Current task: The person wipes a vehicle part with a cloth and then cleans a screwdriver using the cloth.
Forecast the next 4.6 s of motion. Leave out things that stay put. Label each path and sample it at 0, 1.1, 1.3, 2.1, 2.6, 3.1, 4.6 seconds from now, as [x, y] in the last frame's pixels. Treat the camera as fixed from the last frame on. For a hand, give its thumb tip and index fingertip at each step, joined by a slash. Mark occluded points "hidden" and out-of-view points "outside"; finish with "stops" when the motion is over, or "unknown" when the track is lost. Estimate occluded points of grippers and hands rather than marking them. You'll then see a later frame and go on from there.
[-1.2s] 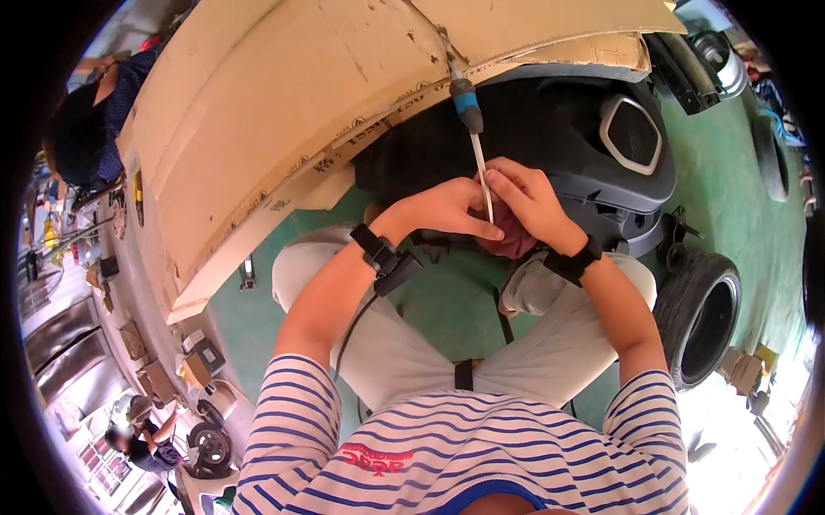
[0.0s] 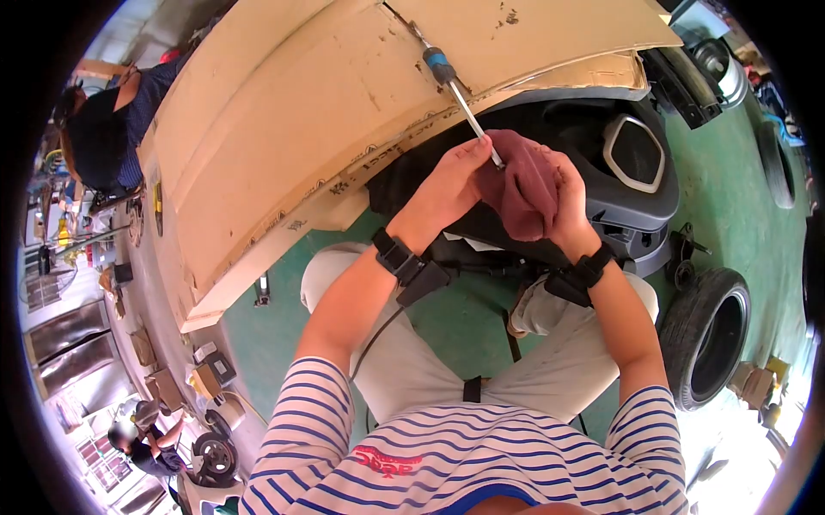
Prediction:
screwdriver with blue and black handle: [441, 68] [427, 42] [420, 39] [419, 43] [428, 42] [468, 79] [485, 195]
maroon cloth: [521, 184] [500, 169] [496, 171] [492, 175] [501, 170] [528, 172] [510, 264]
left hand: [488, 136]/[516, 144] [466, 126]/[498, 131] [466, 124]/[489, 125] [468, 121]/[490, 131] [470, 119]/[495, 129] [526, 174]/[530, 183] [508, 290]/[509, 283]
right hand: [547, 151]/[512, 138] [515, 162]/[501, 153] [510, 168]/[496, 155] [511, 181]/[509, 163] [529, 169]/[519, 151] [550, 141]/[522, 133] [493, 207]/[492, 236]

